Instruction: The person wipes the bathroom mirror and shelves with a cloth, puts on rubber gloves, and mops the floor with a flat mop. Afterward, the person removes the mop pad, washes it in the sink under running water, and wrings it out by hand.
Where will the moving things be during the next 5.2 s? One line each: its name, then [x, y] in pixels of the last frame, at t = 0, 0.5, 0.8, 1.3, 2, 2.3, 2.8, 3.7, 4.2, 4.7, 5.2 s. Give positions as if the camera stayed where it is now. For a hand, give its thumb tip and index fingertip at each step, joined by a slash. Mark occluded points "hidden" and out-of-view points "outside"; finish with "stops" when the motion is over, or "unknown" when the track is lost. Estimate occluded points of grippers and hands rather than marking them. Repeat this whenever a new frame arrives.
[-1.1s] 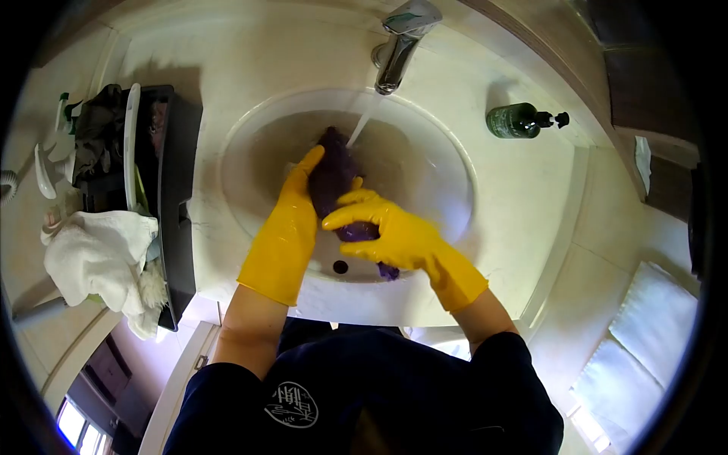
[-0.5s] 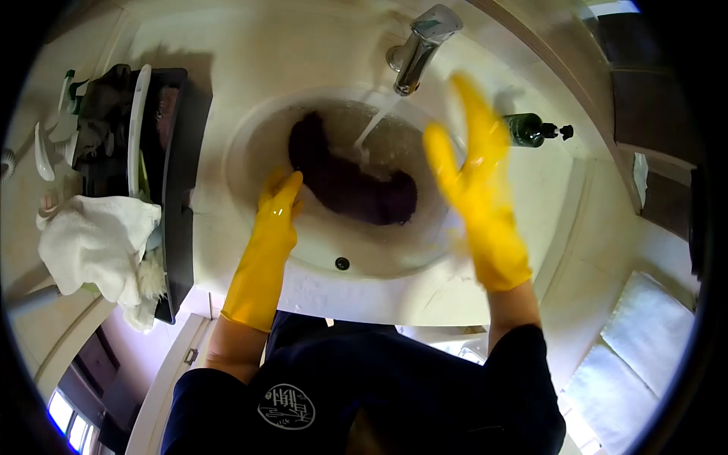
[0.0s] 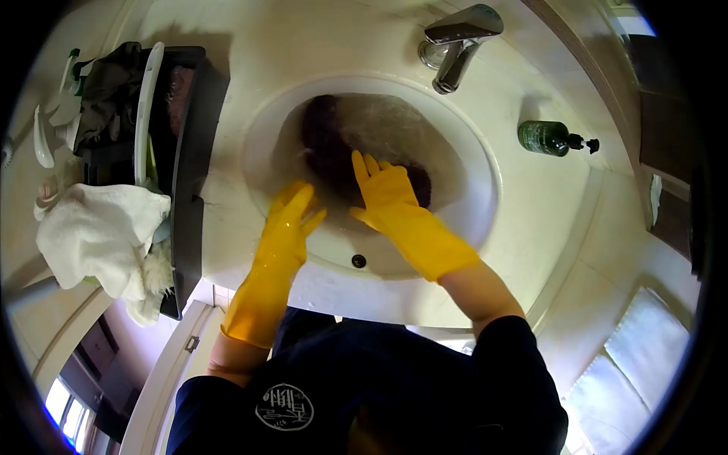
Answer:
purple mop pad: [345, 163] [365, 201] [306, 201] [291, 209] [399, 256] [408, 245] [402, 248] [421, 247] [399, 246] [433, 232] [402, 445]
left hand: [302, 192]/[301, 183] [330, 179]/[371, 186] [300, 204]/[314, 203] [280, 213]/[295, 209] [372, 251]/[402, 257] [432, 269]/[412, 216] [375, 227]/[393, 234] [441, 324]/[445, 322] [435, 307]/[436, 302] [411, 266]/[410, 252] [393, 449]/[407, 424]
right hand: [357, 196]/[357, 159] [359, 257]/[363, 221] [399, 155]/[402, 144] [387, 142]/[388, 137] [460, 200]/[440, 160] [424, 189]/[424, 172] [429, 221]/[449, 204] [407, 222]/[385, 204] [382, 221]/[376, 220] [458, 186]/[457, 175] outside/[447, 448]

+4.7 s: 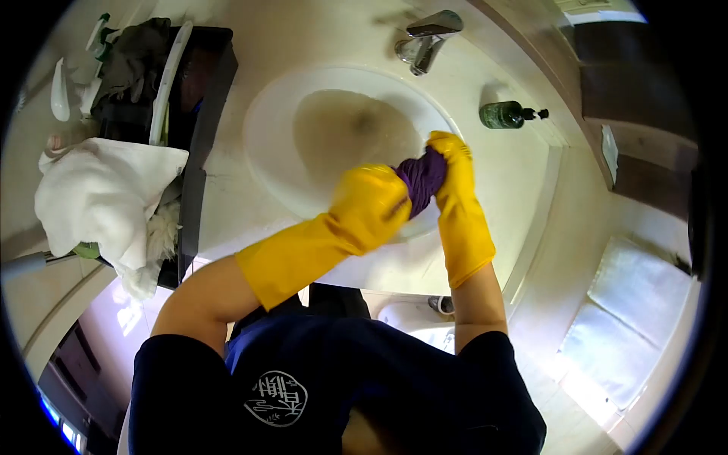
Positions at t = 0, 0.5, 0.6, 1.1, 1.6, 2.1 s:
purple mop pad: [417, 182] [426, 377] [423, 364] [362, 417] [287, 425] [264, 426]
left hand: [403, 208]/[401, 197] [416, 388]/[426, 351] [408, 381]/[408, 358] [358, 422]/[360, 408] [251, 429]/[262, 408] [260, 438]/[257, 438]
right hand: [434, 145]/[432, 138] [460, 389]/[475, 353] [455, 380]/[466, 340] [404, 387]/[393, 374] [325, 436]/[318, 411] [263, 425]/[299, 413]

